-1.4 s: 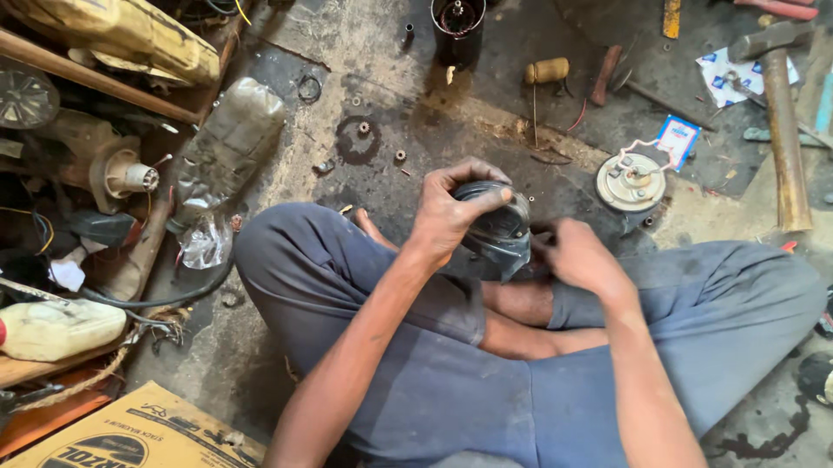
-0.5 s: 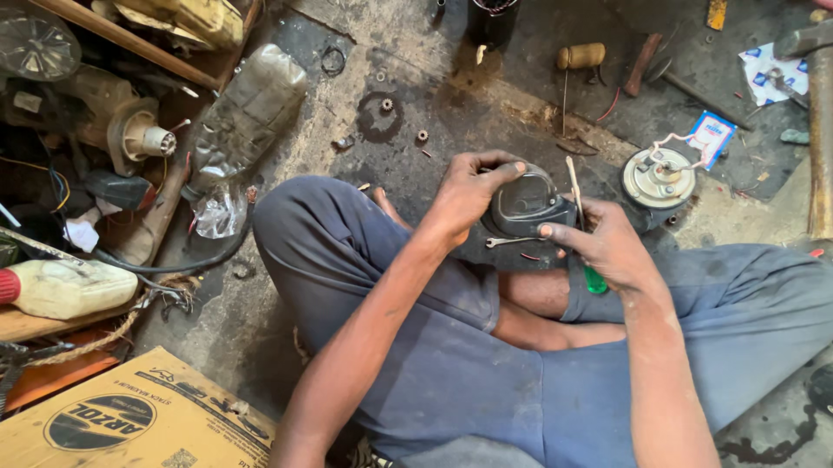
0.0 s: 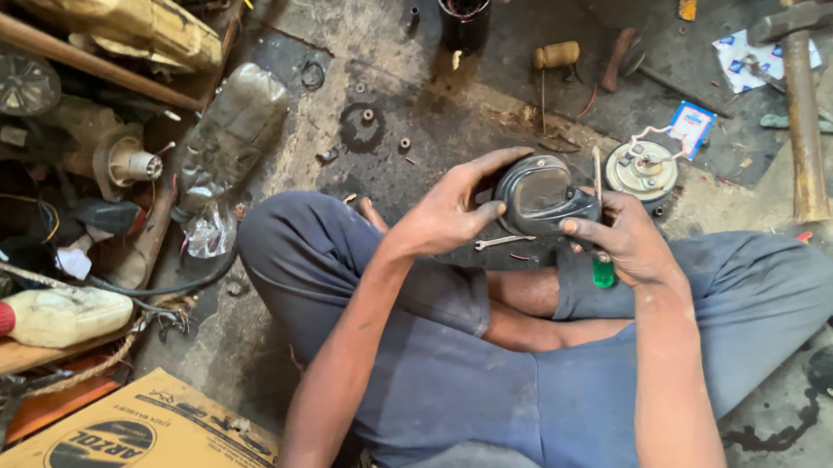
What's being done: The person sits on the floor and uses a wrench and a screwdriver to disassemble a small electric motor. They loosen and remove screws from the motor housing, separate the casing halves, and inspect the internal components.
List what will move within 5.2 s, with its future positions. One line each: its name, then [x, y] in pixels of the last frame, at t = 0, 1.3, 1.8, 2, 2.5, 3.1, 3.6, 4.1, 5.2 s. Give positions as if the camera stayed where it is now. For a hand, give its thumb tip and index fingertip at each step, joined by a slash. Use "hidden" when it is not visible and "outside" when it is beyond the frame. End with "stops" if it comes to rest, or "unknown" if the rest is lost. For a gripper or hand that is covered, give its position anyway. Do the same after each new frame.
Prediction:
black horn-shaped motor housing: [540, 196] [482, 151] [527, 179] [532, 195] [537, 207] [531, 219] [536, 216] [530, 195] [534, 210]
green-handled screwdriver: [600, 231] [548, 227] [631, 216] [655, 215] [646, 212] [631, 231] [639, 210] [610, 302] [589, 283]
small silver wrench: [504, 241] [553, 237] [590, 200] [602, 185] [594, 190] [589, 200] [584, 182] [560, 141] [579, 168]
left hand: [502, 213]/[532, 152] [488, 181]/[469, 123] [514, 200]/[528, 149] [512, 215]/[541, 170] [522, 227]/[543, 181] [525, 238]/[546, 194] [543, 228]/[540, 195] [539, 200]/[531, 178] [539, 218]/[539, 193]
right hand: [560, 227]/[556, 202] [544, 256]/[541, 238] [599, 197]/[597, 191] [610, 189]/[616, 179] [608, 193]/[609, 182] [599, 206]/[595, 198] [608, 186]/[602, 178] [611, 353]/[625, 288] [602, 298]/[581, 275]

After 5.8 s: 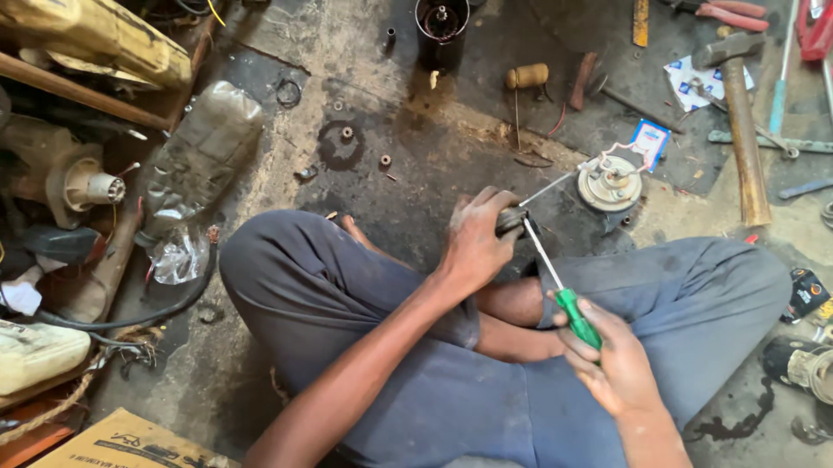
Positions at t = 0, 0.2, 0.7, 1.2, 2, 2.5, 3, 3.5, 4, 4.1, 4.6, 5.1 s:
black horn-shaped motor housing: [512, 221] [510, 220] [513, 222] [526, 239] [533, 248] [534, 248] [537, 249] [541, 251] [545, 250] [544, 248] [561, 253] [530, 272]
green-handled screwdriver: [561, 290] [566, 283] [584, 284] [596, 263] [602, 260] [602, 260] [605, 268] [614, 284] [616, 288] [620, 291] [683, 235] [550, 244]
small silver wrench: [552, 186] [549, 183] [552, 182] [542, 185] [549, 189] [551, 191] [550, 190] [556, 193] [558, 192] [558, 191] [595, 211] [561, 221]
left hand: [516, 228]/[517, 203] [513, 226]/[514, 203] [523, 229]/[518, 205] [535, 237]/[525, 221] [547, 242]/[537, 230] [548, 244]/[539, 231] [549, 244]/[538, 229] [555, 248]/[546, 234] [556, 248]/[547, 234] [558, 248]/[548, 233] [573, 263]/[569, 235] [533, 283]/[536, 250]
right hand: [594, 300]/[571, 285] [566, 313]/[576, 276] [592, 326]/[606, 291] [633, 300]/[663, 275] [625, 265]/[655, 230] [619, 269]/[640, 258] [597, 271]/[629, 249] [580, 265]/[595, 249] [580, 264]/[594, 260] [586, 268]/[599, 259] [656, 237]/[655, 224] [544, 243]/[529, 249]

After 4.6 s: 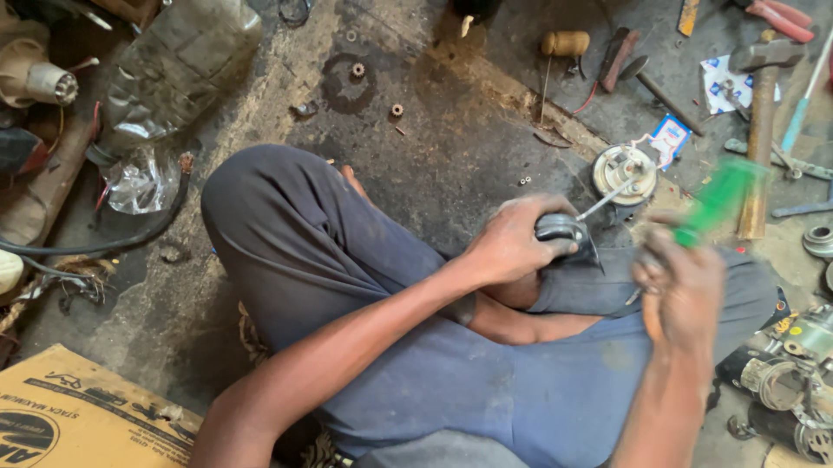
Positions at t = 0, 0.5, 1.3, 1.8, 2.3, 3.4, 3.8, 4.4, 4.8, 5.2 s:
black horn-shaped motor housing: [562, 237] [524, 252] [496, 257] [500, 251] [499, 256] [500, 256] [499, 259] [501, 256] [504, 247] [490, 208]
green-handled screwdriver: [685, 237] [549, 226] [551, 244] [570, 256] [570, 256] [570, 254] [567, 256] [574, 255] [572, 251] [587, 221]
small silver wrench: [605, 199] [563, 205] [549, 244] [557, 243] [558, 241] [559, 249] [555, 247] [562, 239] [564, 236] [586, 201]
left hand: [573, 249]/[574, 219] [527, 263]/[533, 230] [499, 269]/[511, 239] [489, 263]/[529, 230] [503, 264]/[522, 240] [517, 275]/[520, 239] [514, 275]/[519, 240] [515, 271]/[522, 243] [517, 264]/[522, 231] [501, 215]/[501, 185]
right hand: [659, 234]/[659, 221] [542, 225]/[524, 229] [528, 247]/[513, 238] [523, 253]/[522, 259] [518, 257]/[519, 261] [521, 258]/[517, 258] [515, 262]/[515, 261] [516, 257]/[520, 264] [521, 253]/[531, 262] [539, 213]/[543, 214]

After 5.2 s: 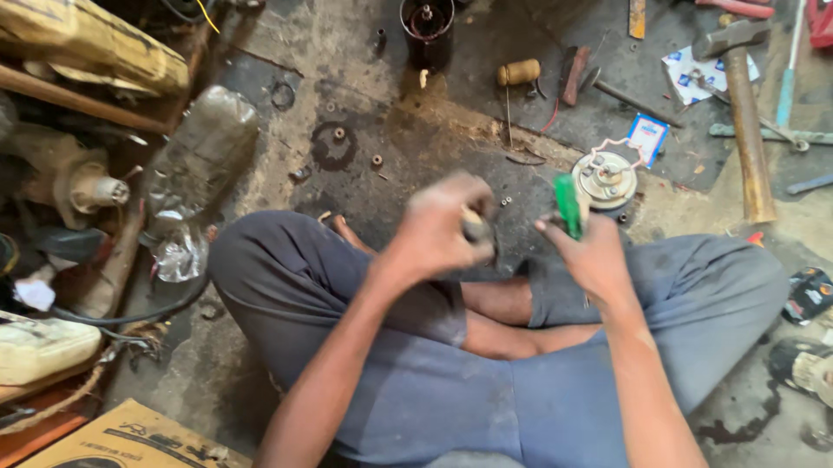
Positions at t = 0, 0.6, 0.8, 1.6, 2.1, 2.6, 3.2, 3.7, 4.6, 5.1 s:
black horn-shaped motor housing: [476, 234] [489, 191] [489, 188] [501, 222] [498, 226] [511, 257] [552, 313] [517, 327] [536, 341] [536, 342]
green-handled screwdriver: [574, 231] [568, 204] [549, 206] [560, 201] [570, 202] [527, 330] [491, 266] stops
small silver wrench: [584, 211] [586, 208] [566, 180] [570, 218] [578, 219] [549, 294] [640, 310] [652, 311] [633, 337] [588, 343]
left hand: [488, 239]/[483, 211] [470, 168]/[485, 168] [474, 173]/[483, 174] [520, 245]/[511, 211] [523, 229]/[508, 223] [528, 286]/[520, 255] [560, 340]/[566, 302] [500, 341]/[521, 303] [524, 355]/[536, 314] [516, 355]/[538, 311]
right hand: [539, 229]/[545, 229] [568, 176]/[561, 187] [550, 185]/[545, 193] [569, 180]/[555, 194] [578, 182]/[554, 192] [558, 313]/[551, 313] [642, 323]/[631, 303] [644, 327]/[643, 307] [624, 345]/[625, 334] [585, 349]/[581, 335]

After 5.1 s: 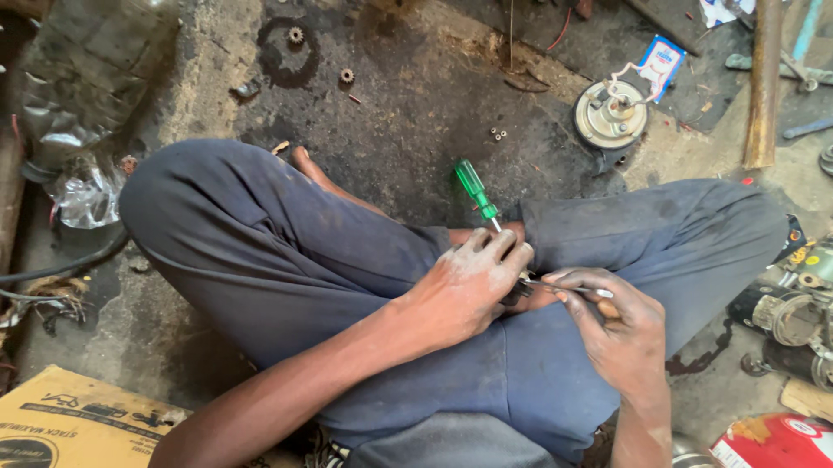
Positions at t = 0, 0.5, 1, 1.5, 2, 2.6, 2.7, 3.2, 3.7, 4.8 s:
black horn-shaped motor housing: [518, 287] [515, 282] [507, 283] [514, 270] [521, 267] [509, 233] [494, 220] [463, 172] [451, 164] [460, 194]
green-handled screwdriver: [491, 213] [491, 213] [491, 213] [491, 213] [491, 213] [491, 213] [491, 213] [498, 238] [613, 273] [559, 309]
small silver wrench: [570, 287] [559, 269] [560, 254] [572, 253] [593, 234] [585, 205] [574, 187] [540, 115] [518, 92] [535, 116]
left hand: [496, 301]/[523, 256] [501, 303]/[525, 253] [488, 298]/[530, 255] [508, 302]/[529, 261] [524, 296]/[533, 242] [524, 261]/[530, 215] [513, 245]/[517, 200] [488, 192]/[489, 153] [481, 187]/[478, 143] [475, 211]/[471, 156]
right hand: [566, 293]/[564, 280] [553, 277]/[557, 261] [555, 265]/[550, 254] [567, 261]/[564, 253] [586, 245]/[579, 236] [575, 215]/[568, 208] [573, 198]/[562, 192] [484, 171]/[483, 161] [646, 282]/[630, 264] [563, 303]/[520, 266]

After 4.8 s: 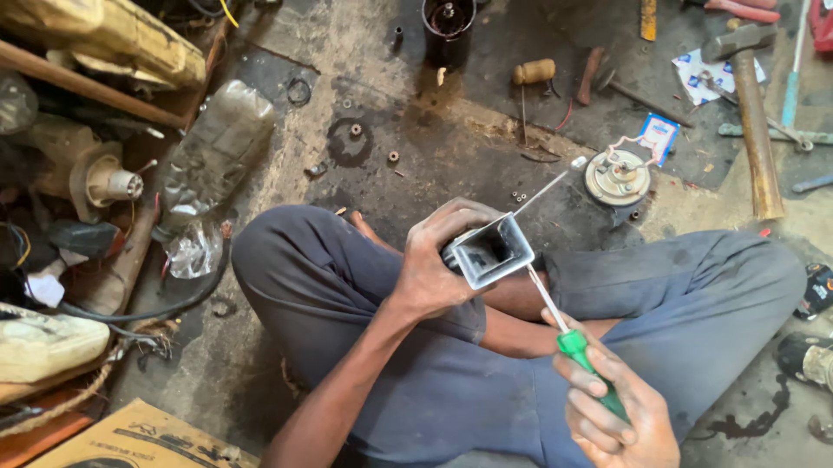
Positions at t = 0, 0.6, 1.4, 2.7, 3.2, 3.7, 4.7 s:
black horn-shaped motor housing: [488, 252] [485, 235] [485, 225] [485, 255] [499, 271] stops
green-handled screwdriver: [570, 341] [602, 315] [590, 283] [640, 310] [620, 284] hidden hidden
small silver wrench: [547, 189] [529, 177] [516, 170] [533, 228] [558, 244] [557, 247] [555, 233]
left hand: [502, 267]/[495, 222] [504, 252]/[489, 219] [491, 235]/[483, 203] [506, 270]/[498, 240] [516, 280]/[516, 261] [524, 273]/[530, 260] [518, 269]/[519, 259]
right hand: [592, 353]/[549, 319] [568, 337]/[576, 289] [592, 285]/[565, 267] [616, 301]/[622, 290] [586, 300]/[612, 263] [610, 269]/[606, 212] [566, 251]/[572, 217]

